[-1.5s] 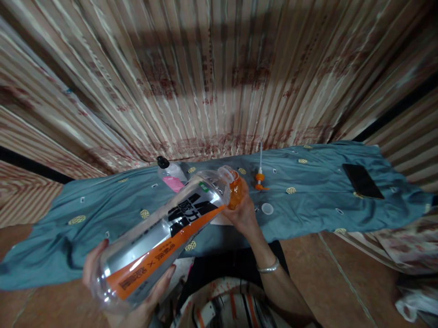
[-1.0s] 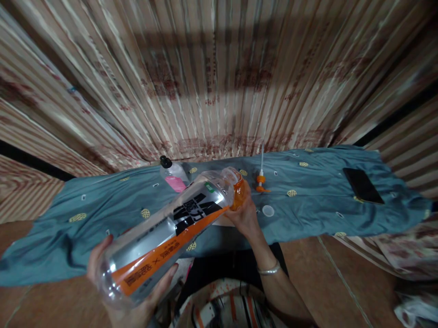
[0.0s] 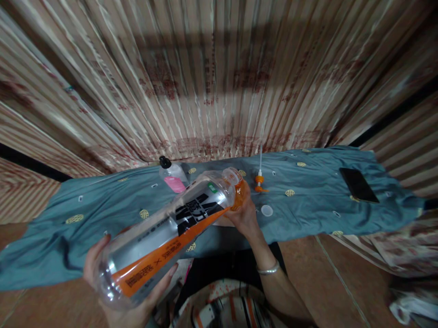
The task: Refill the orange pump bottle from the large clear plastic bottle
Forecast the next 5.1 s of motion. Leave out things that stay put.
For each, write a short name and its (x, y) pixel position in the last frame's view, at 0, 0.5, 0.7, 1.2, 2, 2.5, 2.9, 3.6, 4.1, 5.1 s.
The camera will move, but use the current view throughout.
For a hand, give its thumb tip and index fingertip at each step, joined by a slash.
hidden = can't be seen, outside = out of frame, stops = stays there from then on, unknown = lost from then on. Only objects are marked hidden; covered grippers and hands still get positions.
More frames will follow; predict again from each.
left hand: (169, 258)/(101, 236) (163, 253)/(106, 234) (166, 256)/(103, 235) (171, 256)/(113, 234) (173, 257)/(114, 230) (171, 256)/(105, 231) (170, 256)/(97, 232) (170, 255)/(101, 232) (171, 254)/(108, 231) (171, 254)/(105, 232)

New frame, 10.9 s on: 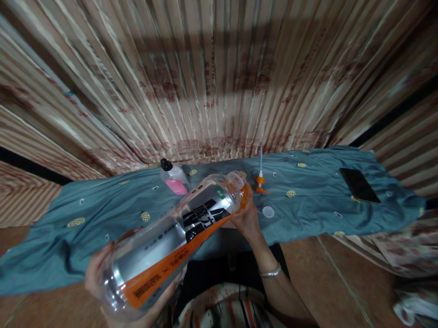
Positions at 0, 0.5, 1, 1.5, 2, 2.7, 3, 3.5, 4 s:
left hand: (176, 262)/(106, 238) (180, 263)/(109, 243) (173, 262)/(112, 244) (177, 261)/(122, 235) (173, 259)/(113, 235) (174, 257)/(117, 234) (168, 261)/(108, 239) (171, 260)/(109, 236) (171, 255)/(111, 232)

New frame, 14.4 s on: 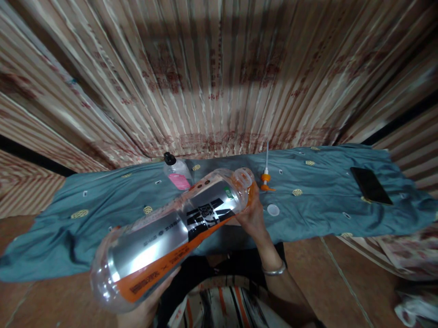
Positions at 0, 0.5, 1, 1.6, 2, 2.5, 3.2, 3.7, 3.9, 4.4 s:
large clear plastic bottle with silver and orange label: (172, 238) (179, 235) (181, 232) (184, 229) (185, 231) (185, 232) (189, 234) stops
left hand: (166, 254)/(156, 255) (172, 256)/(139, 243) unknown
right hand: (223, 202)/(246, 175) (223, 202)/(243, 177) (223, 206)/(252, 174) (223, 205)/(248, 162) (224, 198)/(239, 170) (225, 195)/(239, 171) stops

